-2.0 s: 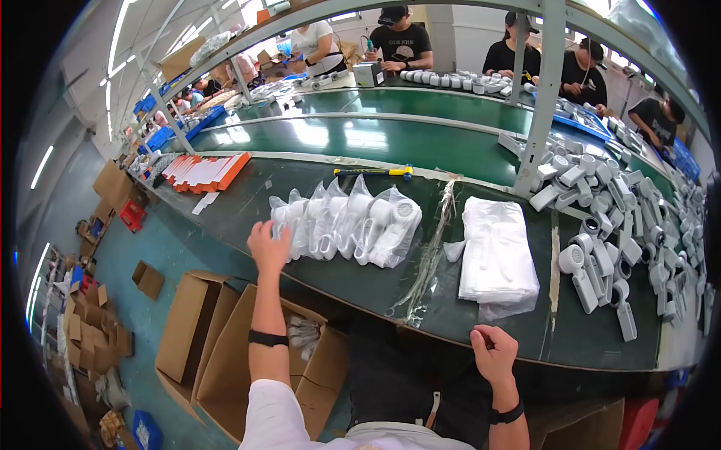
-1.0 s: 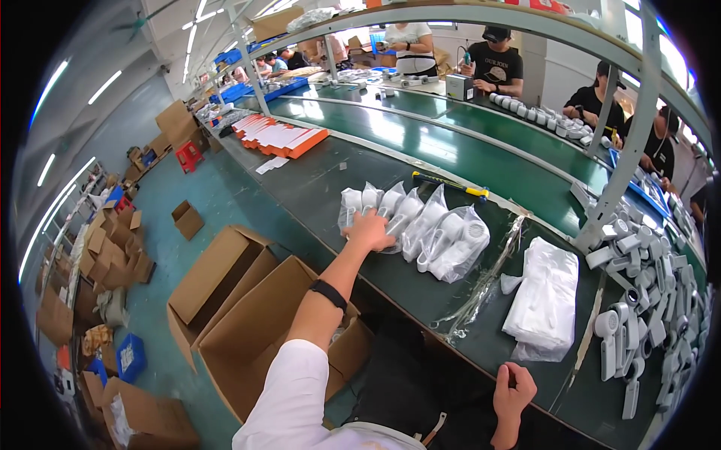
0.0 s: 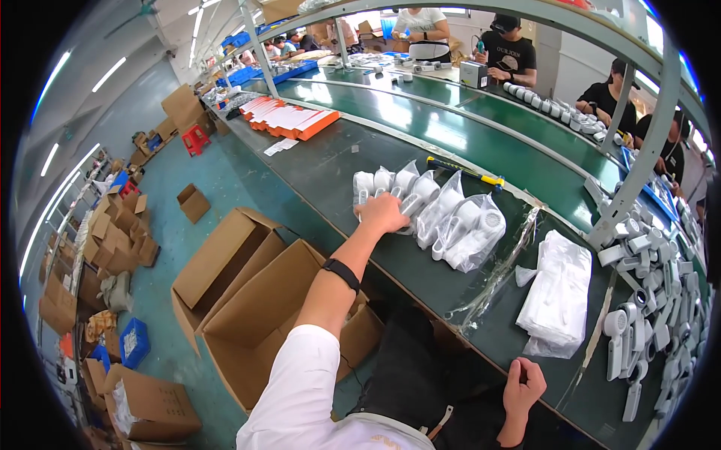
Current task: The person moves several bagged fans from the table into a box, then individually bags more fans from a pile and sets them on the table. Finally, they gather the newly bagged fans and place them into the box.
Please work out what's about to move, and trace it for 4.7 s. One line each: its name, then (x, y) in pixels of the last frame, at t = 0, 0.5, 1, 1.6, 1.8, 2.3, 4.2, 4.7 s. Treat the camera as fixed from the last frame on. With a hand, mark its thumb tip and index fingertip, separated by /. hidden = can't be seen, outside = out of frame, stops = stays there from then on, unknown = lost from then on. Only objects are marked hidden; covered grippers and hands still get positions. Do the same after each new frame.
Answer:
bunch of bagged white fans: (391, 195) (365, 193) (276, 284) (332, 323) (340, 327) (344, 317) stops
left hand: (403, 223)/(397, 210) (373, 218)/(366, 206) (294, 305)/(279, 300) (343, 333)/(337, 329) (347, 337)/(344, 332) (328, 306)/(327, 306) (462, 247)/(453, 218) (467, 244)/(458, 228)
right hand: (517, 361)/(518, 362) (518, 361)/(519, 362) (522, 358)/(522, 359) (470, 329)/(481, 321) (466, 335)/(489, 326) (455, 331)/(468, 319) unknown

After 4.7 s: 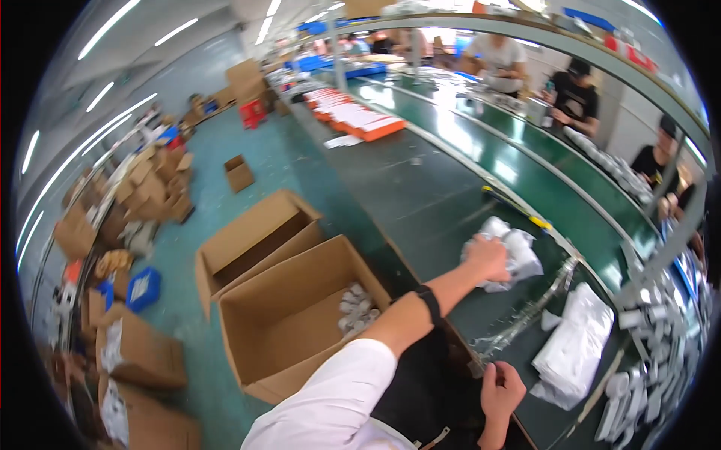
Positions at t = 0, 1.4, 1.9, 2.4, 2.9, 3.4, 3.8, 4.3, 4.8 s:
bunch of bagged white fans: (505, 254) (316, 300) (354, 326) (366, 320) (366, 320) hidden hidden hidden hidden
white handheld fan: (613, 397) (613, 397) (613, 397) (613, 397) (613, 397) (613, 397) (608, 393) (598, 416) (570, 433)
left hand: (501, 277)/(495, 259) (321, 320)/(312, 313) (349, 349)/(342, 343) (351, 337)/(353, 336) (374, 260)/(377, 256) (499, 312)/(502, 305) (501, 311)/(503, 304) (526, 396)/(539, 389) (531, 393)/(531, 390)
right hand: (491, 365)/(497, 365) (495, 371)/(499, 370) (497, 375)/(506, 378) (496, 376)/(506, 378) (488, 373)/(490, 374) (577, 435)/(590, 432) (589, 412)/(610, 406) (578, 428)/(589, 417) (543, 441)/(562, 428)

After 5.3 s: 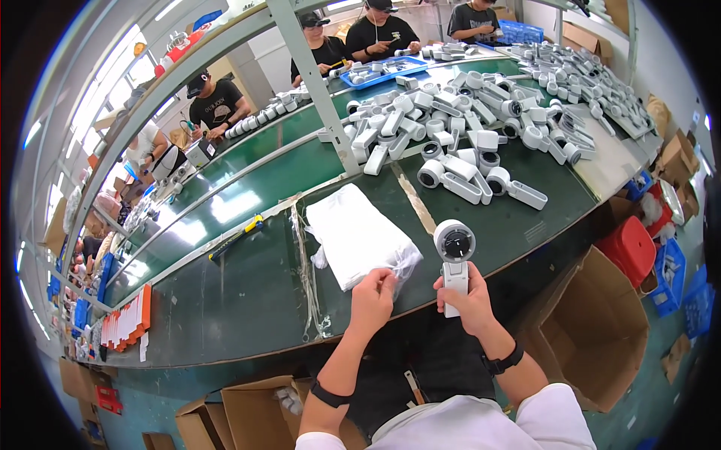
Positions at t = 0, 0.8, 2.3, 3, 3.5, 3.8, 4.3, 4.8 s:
white handheld fan: (455, 265) (454, 260) (430, 279) (373, 277) (238, 290) stops
clear plastic bag: (399, 263) (404, 274) (414, 258) (373, 276) (239, 289) stops
white handheld fan: (516, 188) (516, 188) (516, 188) (516, 188) (516, 188) (511, 190) (500, 231) (462, 249)
left hand: (391, 277)/(393, 277) (392, 275)/(396, 266) (425, 292)/(428, 282) (386, 306)/(383, 285) (249, 309)/(242, 305) (242, 303)/(224, 301) (379, 270)/(373, 259) (364, 260)/(361, 258)
right hand: (439, 293)/(445, 270) (443, 283)/(450, 265) (435, 297)/(440, 259) (397, 284)/(395, 263) (505, 210)/(515, 189) (525, 210)/(532, 194) (499, 258)/(496, 234) (464, 279)/(462, 253)

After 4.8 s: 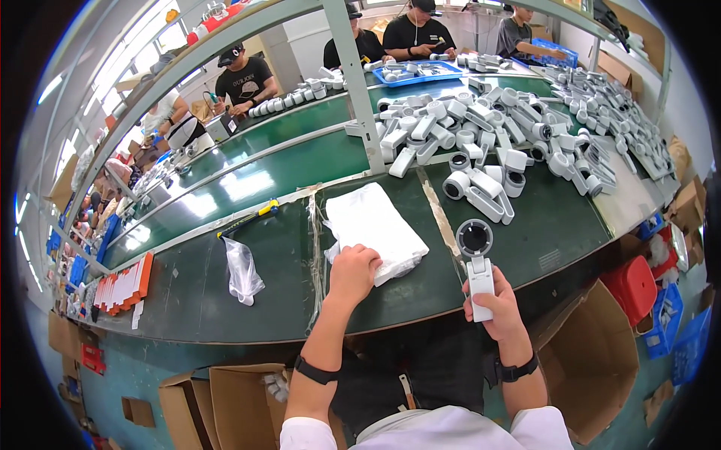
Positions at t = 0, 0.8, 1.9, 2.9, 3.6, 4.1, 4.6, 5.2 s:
white handheld fan: (478, 267) (460, 283) (415, 272) (359, 280) (345, 283) (204, 299) (229, 283) (229, 283)
clear plastic bag: (381, 265) (387, 258) (414, 267) (352, 272) (346, 281) (201, 299) (228, 280) (228, 280)
left hand: (377, 262)/(374, 260) (373, 248)/(375, 244) (419, 312)/(420, 309) (369, 309)/(375, 291) (352, 310)/(358, 293) (225, 315)/(209, 313) (226, 298)/(213, 297) (385, 273)/(377, 262)
right hand: (476, 296)/(477, 270) (454, 310)/(455, 286) (417, 285)/(427, 258) (403, 299)/(409, 263) (406, 295)/(402, 286) (419, 291)/(417, 288) (456, 271)/(455, 267) (500, 209)/(505, 210)

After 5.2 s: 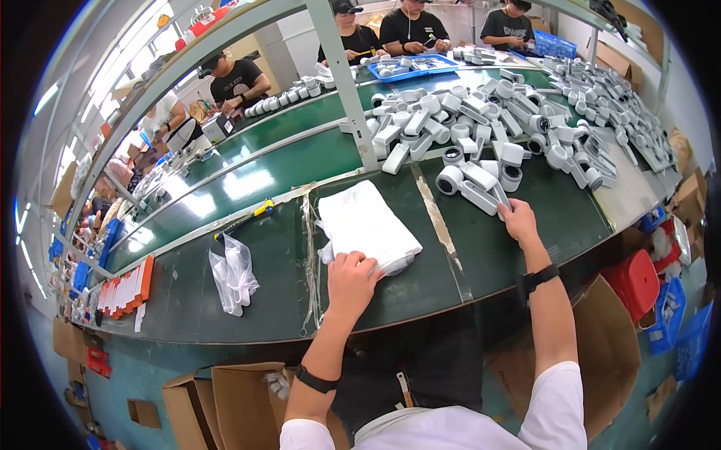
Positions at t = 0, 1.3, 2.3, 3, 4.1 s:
white handheld fan: (498, 191) (442, 297) (409, 290) (407, 285) (215, 291)
clear plastic bag: hidden (386, 260) (388, 274) (408, 286) (214, 289)
left hand: (381, 271)/(373, 261) (381, 248)/(378, 246) (386, 278)/(387, 273) (402, 302)/(392, 279) (223, 309)/(210, 308)
right hand: (499, 204)/(504, 205) (446, 322)/(438, 300) (412, 300)/(413, 265) (419, 279)/(413, 266) (403, 295)/(405, 294)

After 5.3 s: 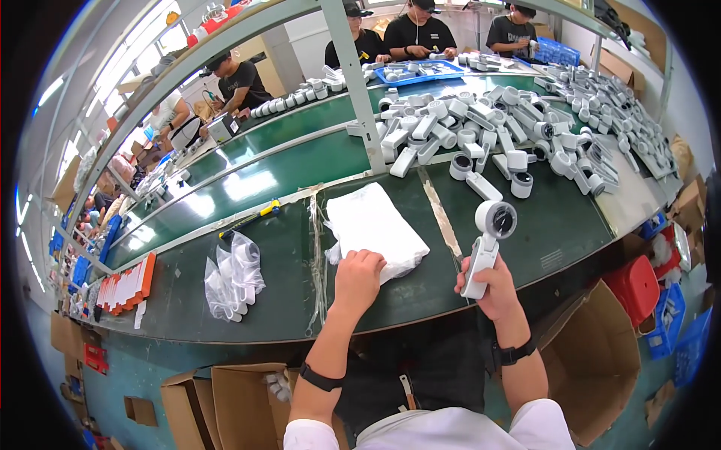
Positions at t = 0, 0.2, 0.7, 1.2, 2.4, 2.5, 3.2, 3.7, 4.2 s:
white handheld fan: (487, 245) (462, 265) (454, 261) (462, 275) (428, 280) (436, 277) (365, 290) (192, 315) (212, 297)
clear plastic bag: (389, 265) (390, 262) (412, 274) (412, 282) (425, 269) (432, 271) (368, 289) (187, 312) (209, 294)
left hand: (383, 264)/(380, 260) (379, 255)/(377, 253) (401, 276)/(404, 276) (396, 276)/(400, 272) (437, 313)/(444, 307) (442, 331)/(449, 324) (366, 317)/(371, 299) (206, 331)/(205, 329) (220, 307)/(208, 305)
right hand: (475, 275)/(473, 248) (443, 287)/(451, 270) (421, 278)/(437, 264) (437, 295)/(452, 280) (435, 287)/(442, 259) (440, 283)/(444, 259) (412, 302)/(412, 297) stops

